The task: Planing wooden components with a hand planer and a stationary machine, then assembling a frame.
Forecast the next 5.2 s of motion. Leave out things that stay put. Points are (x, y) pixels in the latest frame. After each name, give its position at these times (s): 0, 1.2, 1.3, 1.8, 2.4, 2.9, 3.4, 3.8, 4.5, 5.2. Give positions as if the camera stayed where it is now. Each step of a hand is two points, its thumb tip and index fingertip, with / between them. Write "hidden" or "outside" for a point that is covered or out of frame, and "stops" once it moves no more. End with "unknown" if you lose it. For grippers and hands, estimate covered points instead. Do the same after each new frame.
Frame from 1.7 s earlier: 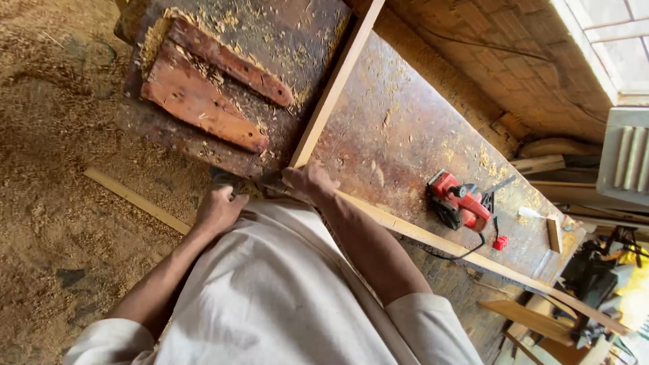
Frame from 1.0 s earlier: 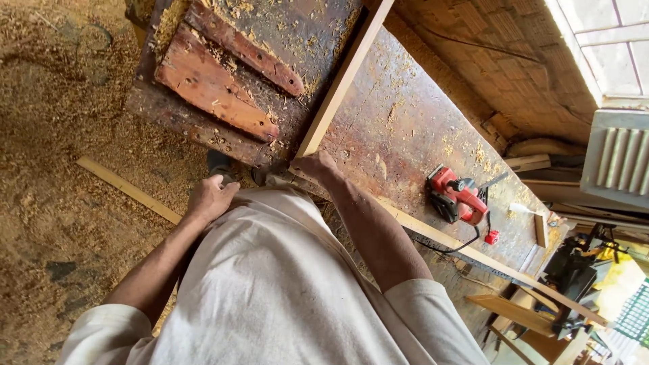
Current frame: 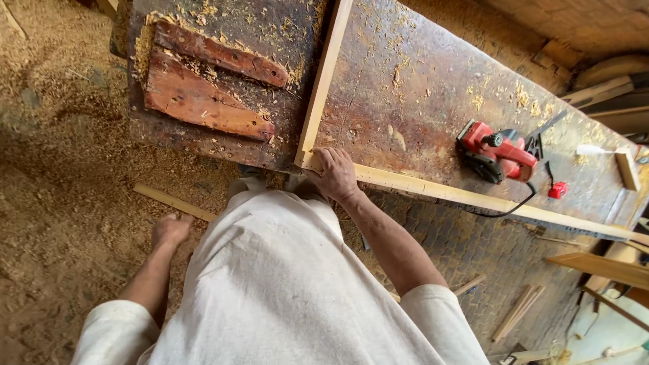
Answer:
left hand: (190, 217)/(174, 215) (246, 225)/(234, 226) (246, 227)/(229, 223) (247, 226)/(236, 233) (235, 192)/(219, 182) (232, 178)/(218, 163) (239, 182)/(226, 169) (221, 183)/(206, 170) (246, 191)/(235, 178) (223, 219)/(208, 209)
right hand: (306, 173)/(318, 150) (363, 260)/(363, 254) (365, 264)/(368, 260) (365, 236)/(365, 231) (340, 255)/(339, 256) (322, 255)/(322, 255) (305, 275)/(305, 271) (316, 258)/(319, 258) (314, 268)/(312, 269) (341, 261)/(341, 260)

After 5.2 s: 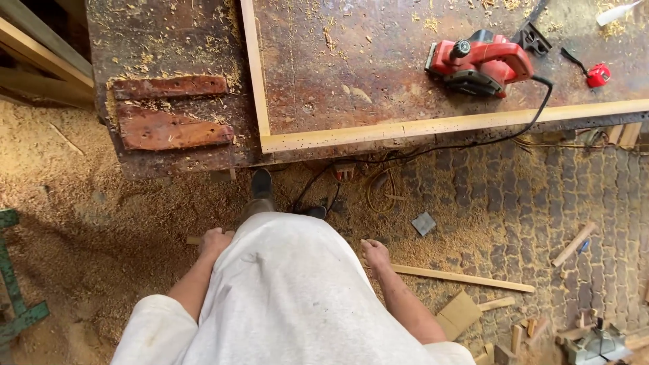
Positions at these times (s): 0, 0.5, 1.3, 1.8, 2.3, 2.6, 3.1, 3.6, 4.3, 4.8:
left hand: (233, 232)/(221, 229) (237, 225)/(224, 217) (243, 218)/(231, 212) (242, 216)/(230, 209) (244, 216)/(233, 209) (248, 217)/(236, 211) (252, 214)/(244, 216) (255, 192)/(242, 184) (259, 107)/(243, 120) (272, 95)/(255, 96)
right hand: (361, 241)/(365, 241) (357, 250)/(363, 245) (359, 252)/(361, 249) (358, 252)/(362, 245) (359, 258)/(361, 252) (362, 258)/(363, 252) (366, 264)/(369, 261) (360, 249)/(363, 245) (348, 241)/(352, 240) (320, 216)/(328, 216)

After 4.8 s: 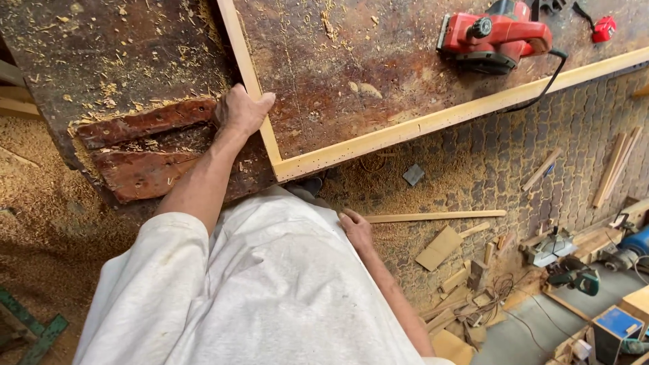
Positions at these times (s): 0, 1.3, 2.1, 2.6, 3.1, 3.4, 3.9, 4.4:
short pale wooden strip: (243, 61) (229, 37) (236, 50) (249, 71) (262, 63) stops
long pale wooden strip: (487, 105) (482, 101) (486, 100) (502, 100) stops
left hand: (273, 98)/(251, 99) (267, 95)/(249, 97) (267, 95)/(250, 97) (270, 94)/(250, 97) (248, 186)/(251, 199) (259, 236)/(250, 246) (269, 230)/(252, 225) (281, 224)/(261, 218)
right hand: (341, 216)/(345, 211) (283, 172)/(282, 174) (288, 167)/(283, 175) (346, 221)/(347, 218) (374, 239)/(373, 240) (373, 225)/(372, 224) (393, 234)/(389, 234) (381, 238)/(380, 239)

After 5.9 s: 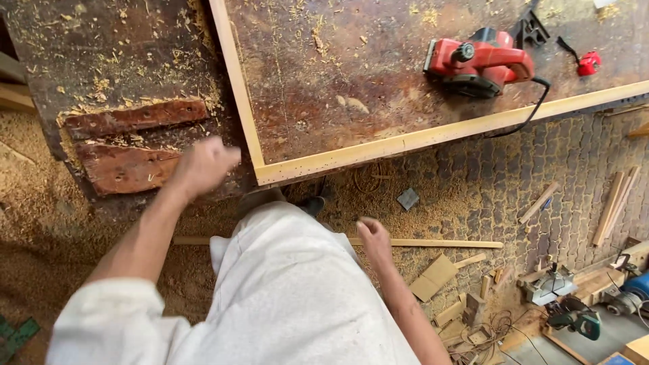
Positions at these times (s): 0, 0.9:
left hand: (235, 152)/(218, 165) (250, 91)/(242, 96)
right hand: (359, 222)/(360, 219) (324, 219)/(333, 201)

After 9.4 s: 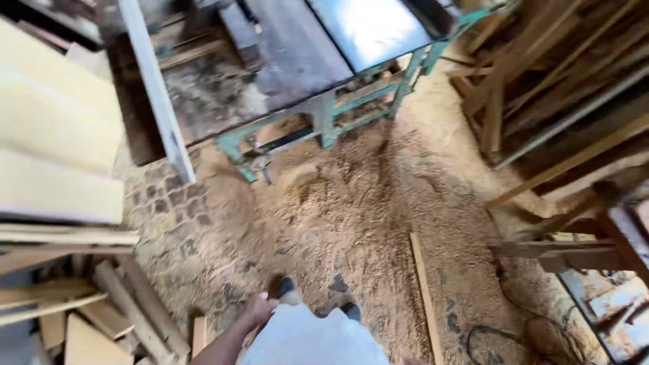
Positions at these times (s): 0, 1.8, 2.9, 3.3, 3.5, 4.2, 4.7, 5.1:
pale square wooden batten: (152, 86) (435, 152) outside outside outside outside outside outside
left hand: (277, 301)/(268, 300) (372, 268)/(369, 263) (611, 252)/(595, 247) (640, 262)/(619, 257) (638, 265)/(617, 260) (633, 276)/(614, 268) (638, 277)/(617, 268) (641, 291)/(621, 279)
right hand: (385, 333)/(388, 334) (458, 350)/(456, 352) outside outside outside outside outside outside

